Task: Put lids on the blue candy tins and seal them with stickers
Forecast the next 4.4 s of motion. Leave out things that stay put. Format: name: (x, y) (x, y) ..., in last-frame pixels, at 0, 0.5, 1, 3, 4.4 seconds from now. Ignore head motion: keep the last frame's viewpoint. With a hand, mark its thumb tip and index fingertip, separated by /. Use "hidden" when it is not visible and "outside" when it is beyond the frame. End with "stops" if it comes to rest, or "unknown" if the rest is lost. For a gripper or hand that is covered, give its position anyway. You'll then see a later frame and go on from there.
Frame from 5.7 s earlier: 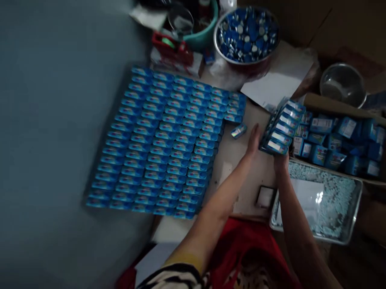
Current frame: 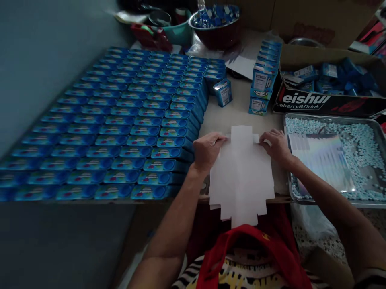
stack of white carton blanks: (242, 177) (239, 147) stops
white and teal folding carton tray: (242, 173) (248, 187) (246, 184) (236, 165) (246, 199)
left hand: (225, 138)/(226, 140) (222, 156)/(219, 148) unknown
right hand: (261, 142)/(260, 143) (271, 168)/(271, 150) (256, 148)/(254, 148) (265, 153)/(276, 157) (261, 171)/(254, 171)

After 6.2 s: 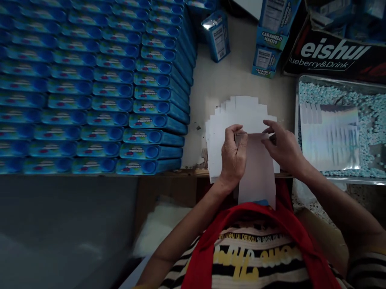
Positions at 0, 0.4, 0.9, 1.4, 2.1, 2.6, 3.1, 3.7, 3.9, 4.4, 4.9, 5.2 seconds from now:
white and teal folding carton tray: (256, 169) (253, 174) (252, 172) (252, 155) (245, 138) (243, 137) (247, 158) (251, 139) (251, 141) (251, 142) (295, 87) (295, 88)
left hand: (246, 133)/(245, 127) (245, 144)/(248, 144) (236, 158)/(236, 145) (238, 164)/(237, 167) (246, 154)/(244, 150) (242, 153)/(241, 152) (250, 127)/(256, 133) (241, 150)/(245, 146) (242, 152)/(243, 150) (249, 154)/(239, 152) (234, 118)/(230, 100) (229, 110)/(222, 108)
right hand: (265, 139)/(260, 125) (253, 137)/(259, 141) (240, 143)/(244, 142) (212, 127)/(213, 129) (255, 151)/(253, 149) (249, 150)/(253, 146) (269, 158)/(261, 159) (259, 149)/(258, 150) (260, 158)/(257, 159) (251, 154)/(259, 155) (296, 95)/(298, 91) (271, 121)/(276, 110)

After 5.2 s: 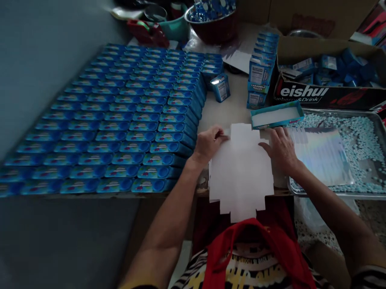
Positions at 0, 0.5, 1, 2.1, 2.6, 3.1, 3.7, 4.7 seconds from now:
white and teal folding carton tray: (241, 172) (240, 180) (244, 176) (248, 182) (243, 176) (239, 177) (249, 187) (250, 189)
left hand: (227, 136)/(221, 135) (206, 152)/(224, 151) (224, 151)/(223, 138) (214, 145)/(217, 139) (220, 162)/(205, 137) unknown
right hand: (262, 142)/(265, 133) (255, 156)/(260, 146) (257, 151)/(255, 134) (272, 158)/(272, 144) (266, 158)/(271, 152) (259, 148)/(259, 138) (254, 150)/(251, 153) (245, 157)/(246, 154)

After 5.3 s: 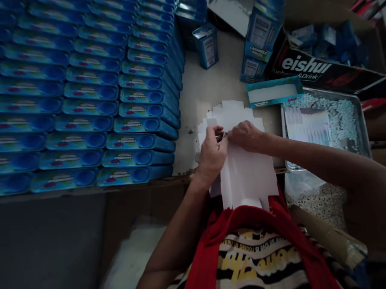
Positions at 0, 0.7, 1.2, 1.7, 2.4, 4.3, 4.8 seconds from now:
white and teal folding carton tray: (249, 173) (247, 138) (241, 166) (251, 180) (254, 172) (253, 171) (244, 170)
left hand: (227, 137)/(224, 130) (220, 167)/(206, 164) (218, 143)/(212, 126) (230, 152)/(238, 140) (236, 134)/(230, 129) (219, 147)/(218, 140) (240, 131)/(241, 131)
right hand: (232, 141)/(230, 141) (266, 129)/(276, 128) (252, 138)/(244, 128) unknown

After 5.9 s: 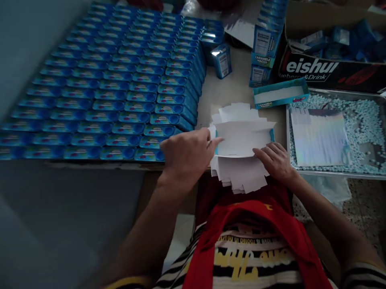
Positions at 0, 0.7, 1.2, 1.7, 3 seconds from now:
white and teal folding carton tray: (244, 140) (241, 141) (243, 142) (237, 146) (242, 141)
left hand: (221, 140)/(210, 142) (241, 156)/(239, 153) (239, 156)/(237, 156) (244, 118)/(245, 124) (235, 153)/(230, 153)
right hand: (257, 156)/(252, 154) (255, 156)/(253, 155) (245, 153)/(254, 152) (260, 151)/(255, 157) (248, 163)/(248, 159)

